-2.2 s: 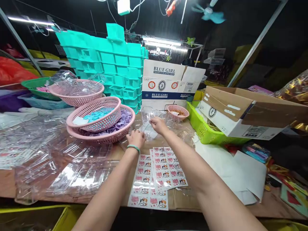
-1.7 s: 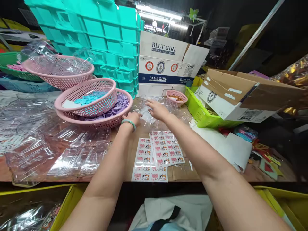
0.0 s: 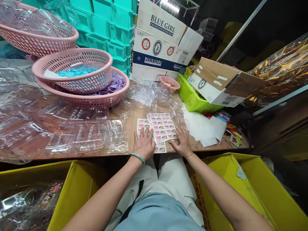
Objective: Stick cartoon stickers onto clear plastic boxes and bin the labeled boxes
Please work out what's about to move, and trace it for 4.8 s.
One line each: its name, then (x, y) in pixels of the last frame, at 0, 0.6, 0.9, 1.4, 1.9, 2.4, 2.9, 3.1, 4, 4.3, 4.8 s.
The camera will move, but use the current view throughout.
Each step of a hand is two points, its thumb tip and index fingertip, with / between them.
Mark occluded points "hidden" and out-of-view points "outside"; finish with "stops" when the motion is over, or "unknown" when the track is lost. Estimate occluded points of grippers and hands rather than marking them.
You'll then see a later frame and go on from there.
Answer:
cartoon sticker sheet: (163, 127) (161, 131) (164, 134) (164, 135) (165, 133) (166, 131) (166, 132) (166, 132) (166, 133) (167, 129) (167, 129)
cartoon sticker: hidden hidden hidden hidden hidden hidden hidden (168, 142) (183, 132) (172, 133) (176, 112)
left hand: (153, 141)/(153, 130) (152, 138)/(152, 131) (152, 139)/(152, 134) (166, 146)/(162, 154) (172, 140)/(168, 146) (172, 139)/(169, 144) (172, 140)/(169, 144) (171, 141)/(169, 144) (160, 146)/(158, 145) (173, 133)/(173, 136) (164, 129)/(159, 127)
right hand: (170, 141)/(173, 130) (167, 140)/(165, 135) (163, 155)/(161, 141) (168, 151)/(165, 147) (169, 147)/(168, 142) (170, 145)/(168, 141) (170, 145)/(167, 141) (171, 143)/(168, 141) (188, 129)/(185, 129) (174, 139)/(175, 131) (172, 116)/(171, 112)

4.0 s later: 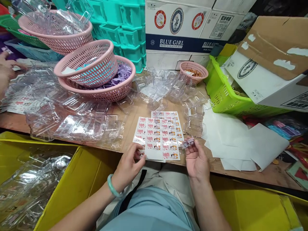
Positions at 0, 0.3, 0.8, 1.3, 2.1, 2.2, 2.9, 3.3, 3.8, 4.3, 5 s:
cartoon sticker sheet: (162, 139) (159, 137) (159, 137) (159, 137) (159, 137) (159, 137) (159, 137) (159, 137) (159, 137) (159, 137) (155, 142)
small clear plastic box: hidden hidden hidden (156, 128) (157, 137) (157, 137) (157, 137) (158, 139) (162, 135) (226, 138) (223, 137)
cartoon sticker: (187, 143) (163, 145) (180, 113) (165, 127) (164, 135) (164, 135) (163, 135) (163, 137) (166, 137) (219, 138) (217, 139)
left hand: (147, 156)/(145, 153) (161, 146)/(164, 148) (153, 136)/(154, 130) (151, 126)/(155, 128) (154, 134)/(154, 127) (154, 135)/(154, 128) (156, 136)/(155, 129) (161, 137)/(156, 131) (160, 141)/(156, 131) (147, 137)/(145, 131) (145, 155)/(145, 157)
right hand: (195, 142)/(192, 140) (167, 153)/(165, 143) (173, 119)/(174, 113) (169, 133)/(165, 125) (167, 136)/(169, 145) (166, 136)/(168, 145) (165, 135)/(166, 143) (165, 137)/(166, 139) (166, 135)/(173, 128) (220, 139)/(236, 135) (150, 164)/(146, 153)

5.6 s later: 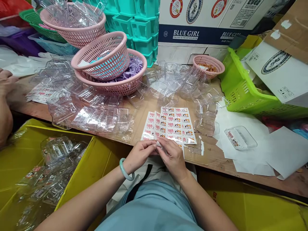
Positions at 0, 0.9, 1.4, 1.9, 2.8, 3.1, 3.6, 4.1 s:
cartoon sticker sheet: (169, 132) (164, 130) (163, 128) (164, 128) (163, 128) (164, 129) (160, 130) (160, 130)
cartoon sticker: hidden hidden hidden hidden (159, 137) (176, 128) (184, 138) (222, 98)
left hand: (161, 145)/(162, 148) (159, 141)/(162, 143) (160, 142)/(162, 144) (163, 143)/(164, 144) (161, 139)/(161, 141) (153, 141)/(150, 141) (178, 135)/(177, 138) (190, 133)/(189, 131)
right hand: (159, 147)/(155, 140) (159, 144)/(158, 137) (160, 141)/(158, 136) (161, 142)/(159, 135) (160, 138)/(156, 135) (183, 125)/(178, 123) (179, 145)/(187, 128) (217, 107)/(223, 90)

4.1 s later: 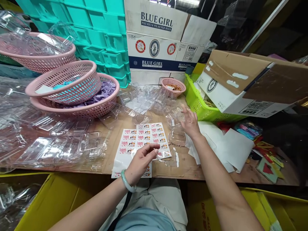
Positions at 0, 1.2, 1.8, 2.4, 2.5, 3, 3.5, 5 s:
cartoon sticker sheet: (136, 146) (136, 146) (136, 146) (136, 146) (136, 146) (136, 146) (136, 146) (135, 156)
small clear plastic box: (176, 117) (146, 150) (140, 152) (139, 153) (139, 153) (141, 154) (150, 152) (216, 137)
cartoon sticker: (183, 113) (169, 134) (149, 150) (148, 150) (148, 150) (147, 150) (154, 151) (211, 138)
left hand: (158, 149)/(159, 146) (132, 147)/(137, 138) (132, 149)/(136, 142) (132, 150)/(135, 143) (132, 150)/(135, 143) (136, 153)/(137, 143) (138, 153)/(137, 142) (118, 171)/(117, 166)
right hand: (182, 120)/(182, 107) (149, 153)/(163, 135) (141, 151)/(144, 156) (138, 151)/(144, 160) (137, 151)/(143, 160) (138, 151)/(142, 160) (152, 151)/(162, 144) (135, 172)/(136, 155)

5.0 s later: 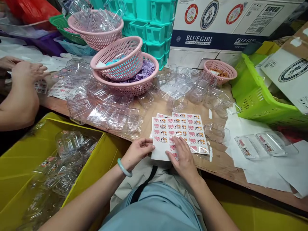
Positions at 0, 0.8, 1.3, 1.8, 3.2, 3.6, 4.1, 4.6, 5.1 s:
cartoon sticker sheet: (168, 138) (170, 137) (170, 137) (170, 135) (166, 132) stops
small clear plastic box: (217, 133) (217, 133) (217, 133) (217, 133) (217, 133) (217, 133) (219, 129) (203, 150) (181, 134)
cartoon sticker: hidden hidden (164, 136) (161, 136) (191, 144) (235, 123) (229, 113) (221, 120) (191, 129)
left hand: (157, 146)/(153, 142) (165, 143)/(165, 143) (165, 140)/(162, 144) (163, 142)/(164, 140) (187, 137)/(186, 138) (199, 137)/(196, 135) (199, 122)/(200, 126) (194, 135)/(202, 139) (179, 130)/(178, 124)
right hand: (168, 152)/(172, 137) (165, 142)/(161, 138) (169, 135)/(165, 133) (163, 138)/(160, 135) (185, 147)/(193, 131) (218, 134)/(225, 120) (215, 136)/(227, 109) (239, 166)/(230, 113) (196, 129)/(193, 133)

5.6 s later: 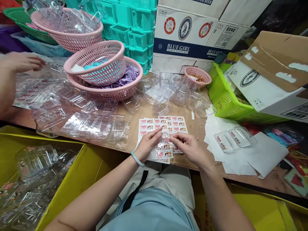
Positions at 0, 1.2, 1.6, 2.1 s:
left hand: (163, 132)/(163, 128) (163, 133)/(163, 128) (163, 133)/(163, 128) (168, 140)/(164, 130)
right hand: (169, 138)/(171, 144) (167, 137)/(171, 144) (168, 136)/(173, 144) (175, 138)/(179, 131)

